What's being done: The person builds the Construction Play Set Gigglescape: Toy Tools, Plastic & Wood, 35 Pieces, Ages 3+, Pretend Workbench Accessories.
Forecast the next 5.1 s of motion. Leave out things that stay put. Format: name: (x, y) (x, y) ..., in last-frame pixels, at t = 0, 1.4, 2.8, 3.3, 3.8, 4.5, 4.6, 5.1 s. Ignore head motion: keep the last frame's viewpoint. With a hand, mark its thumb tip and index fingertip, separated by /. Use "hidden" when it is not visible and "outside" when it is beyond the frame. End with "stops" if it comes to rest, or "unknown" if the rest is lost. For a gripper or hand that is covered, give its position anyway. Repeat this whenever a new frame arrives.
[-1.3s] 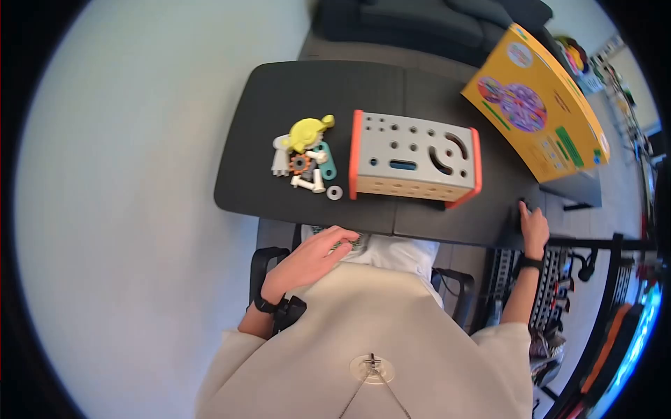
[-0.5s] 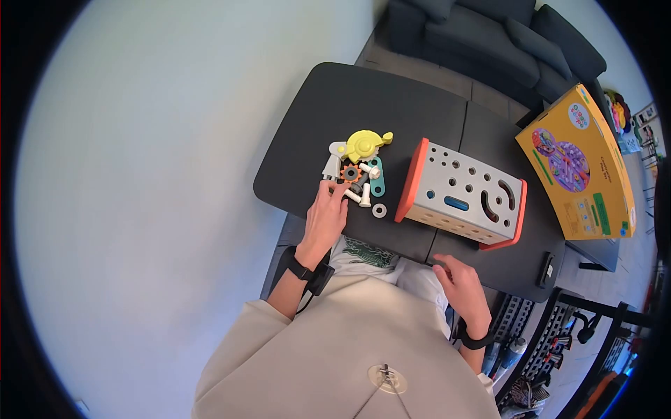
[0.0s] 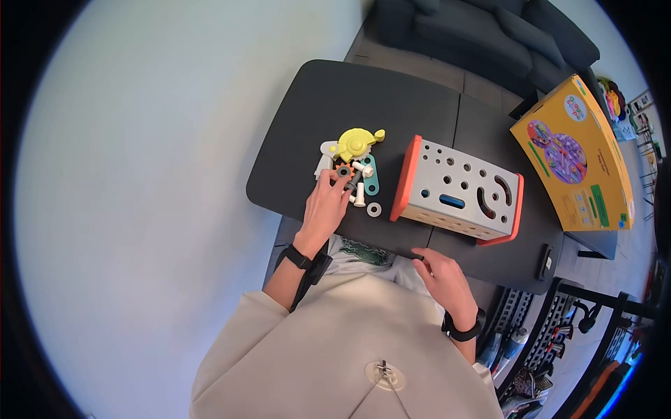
wooden toolbox with orange ends: (458, 191) (458, 191) (458, 191) (460, 191) (459, 190) (474, 183) (474, 179) (459, 232)
gray toy bolt: (351, 183) (458, 243) (468, 232) (469, 230) (470, 230) (496, 218) (506, 218) (473, 243)
left hand: (346, 191)/(347, 176) (440, 262)/(454, 240) (391, 226)/(389, 203) (396, 231)/(391, 197) (373, 240)/(379, 213) (410, 235)/(409, 180) (418, 230)/(430, 177) (516, 191)/(525, 183)
right hand: (417, 261)/(417, 250) (452, 257)/(456, 247) (467, 242)/(479, 240) (469, 233)/(519, 212) (471, 232)/(510, 212) (499, 221)/(529, 206) (509, 221)/(531, 208) (496, 247)/(462, 251)

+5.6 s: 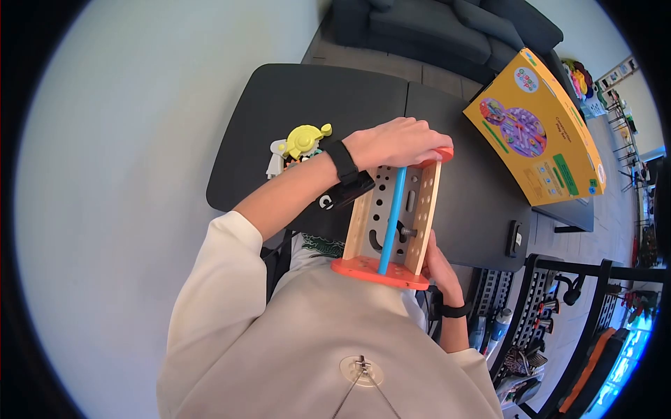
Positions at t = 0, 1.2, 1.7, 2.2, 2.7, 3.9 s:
wooden toolbox with orange ends: (393, 215) (403, 194) (401, 191) (402, 191) (400, 191) (396, 192)
gray toy bolt: (409, 233) (418, 215) (416, 215) stops
gray toy nut: hidden hidden hidden (296, 170) (300, 169) (404, 211)
left hand: (441, 154)/(442, 148) (435, 124)/(424, 100) (294, 168)/(295, 156) (290, 175)/(291, 160) (299, 176)/(297, 159) (392, 206)/(396, 200)
right hand: (433, 227)/(411, 259) (420, 236)/(429, 228) (431, 215)/(426, 220) (430, 216)/(427, 209) stops

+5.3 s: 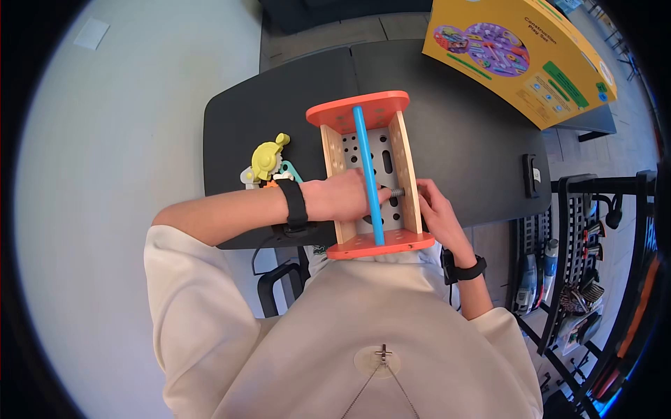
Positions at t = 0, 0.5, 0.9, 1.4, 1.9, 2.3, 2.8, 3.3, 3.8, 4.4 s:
left hand: (370, 204)/(376, 196) (389, 199)/(385, 181) (386, 201)/(366, 190) (388, 203)/(372, 187) (393, 202)/(374, 187) (394, 199)/(364, 191) (382, 198)/(373, 194) (389, 199)/(376, 186) (385, 202)/(371, 192) (380, 201)/(372, 189)
right hand: (417, 193)/(412, 182) (415, 192)/(412, 181) (416, 192)/(414, 182) (416, 189)/(413, 184) (415, 188)/(412, 185) (416, 187)/(412, 186) (415, 187)/(411, 188) (414, 185)/(414, 195) (414, 181)/(412, 196) (399, 201)/(406, 190)

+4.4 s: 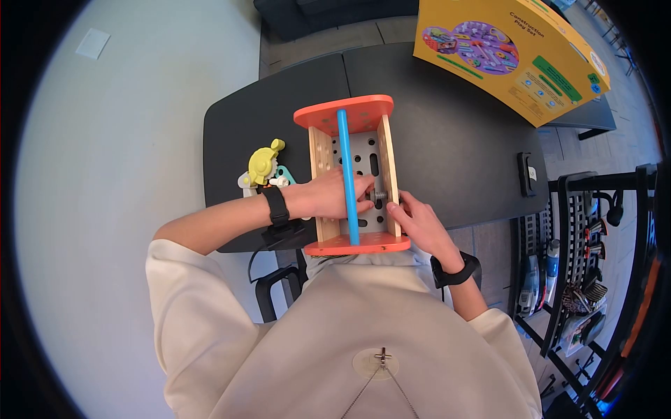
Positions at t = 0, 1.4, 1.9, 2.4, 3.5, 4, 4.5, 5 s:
left hand: (368, 203)/(362, 191) (367, 201)/(368, 183) (361, 201)/(371, 181) (356, 198)/(375, 178) (351, 199)/(378, 182) (378, 196)/(373, 188) stops

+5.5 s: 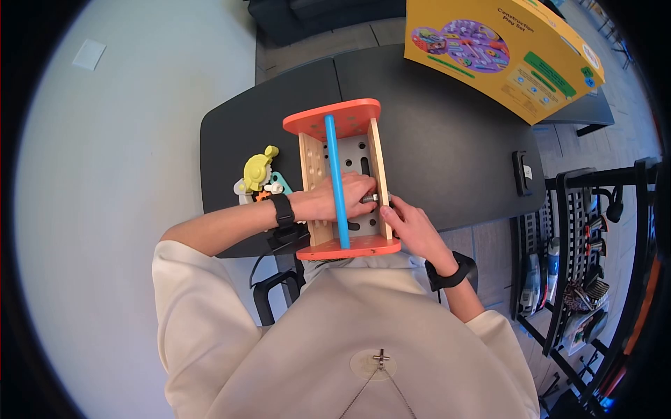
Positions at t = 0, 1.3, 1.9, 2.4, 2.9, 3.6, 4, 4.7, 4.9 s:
wooden toolbox with orange ends: (342, 180) (358, 127) (347, 138) (340, 148) stops
gray toy bolt: hidden (393, 162) hidden hidden (370, 178) stops
white toy bolt: hidden hidden (273, 220) (277, 220) (301, 242) (324, 239) (325, 230) (336, 228) (333, 226)
orange toy gear: (263, 195) (263, 195) (263, 195) (263, 195) (263, 195) (268, 199) (283, 217) (337, 213) (340, 208)
left hand: (373, 202)/(367, 190) (287, 212)/(297, 202) (270, 228)/(263, 215) (281, 223)/(270, 207) (301, 249)/(297, 238) (266, 207)/(253, 195) (281, 229)/(268, 208) (327, 237)/(319, 209) (330, 230)/(322, 203)
right hand: (380, 205)/(386, 200) (397, 178)/(393, 148) (387, 177)/(367, 172) (367, 202)/(353, 182) (306, 253)/(299, 235) (328, 245)/(320, 231) (331, 233)/(324, 221) (337, 235)/(332, 218) (338, 230)/(330, 214)

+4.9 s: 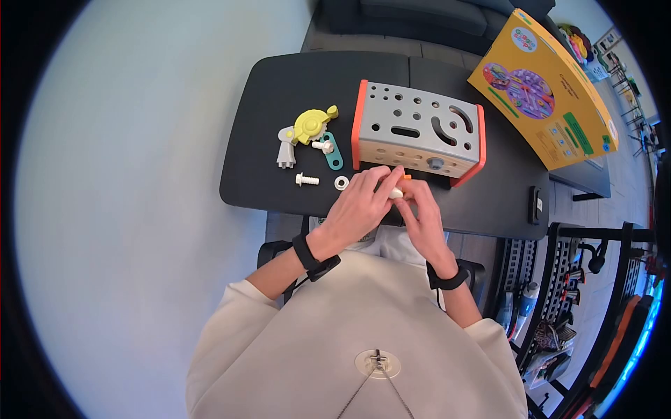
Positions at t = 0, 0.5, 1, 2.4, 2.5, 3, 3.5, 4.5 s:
white toy bolt: (395, 193) (399, 170) (399, 167) (403, 160) (403, 159) (397, 161) stops
orange toy gear: (405, 178) (398, 162) (399, 164) (402, 155) (402, 154) (396, 154) stops
white toy bolt: (322, 147) (322, 147) (322, 147) (322, 147) (322, 147) (322, 147) (322, 148) (352, 111)
left hand: (386, 197)/(400, 165) (390, 174)/(396, 137) (399, 173)/(398, 129) (397, 159)/(393, 129) (397, 159)/(394, 129) (376, 143)/(380, 112) (316, 157)/(319, 143) (341, 112)/(341, 105)
right hand: (398, 198)/(397, 180) (402, 182)/(399, 166) (402, 178)/(404, 159) (403, 164)/(410, 152) (404, 163)/(410, 152) (422, 178)/(426, 166) (442, 181)/(442, 157) (426, 171)/(415, 142)

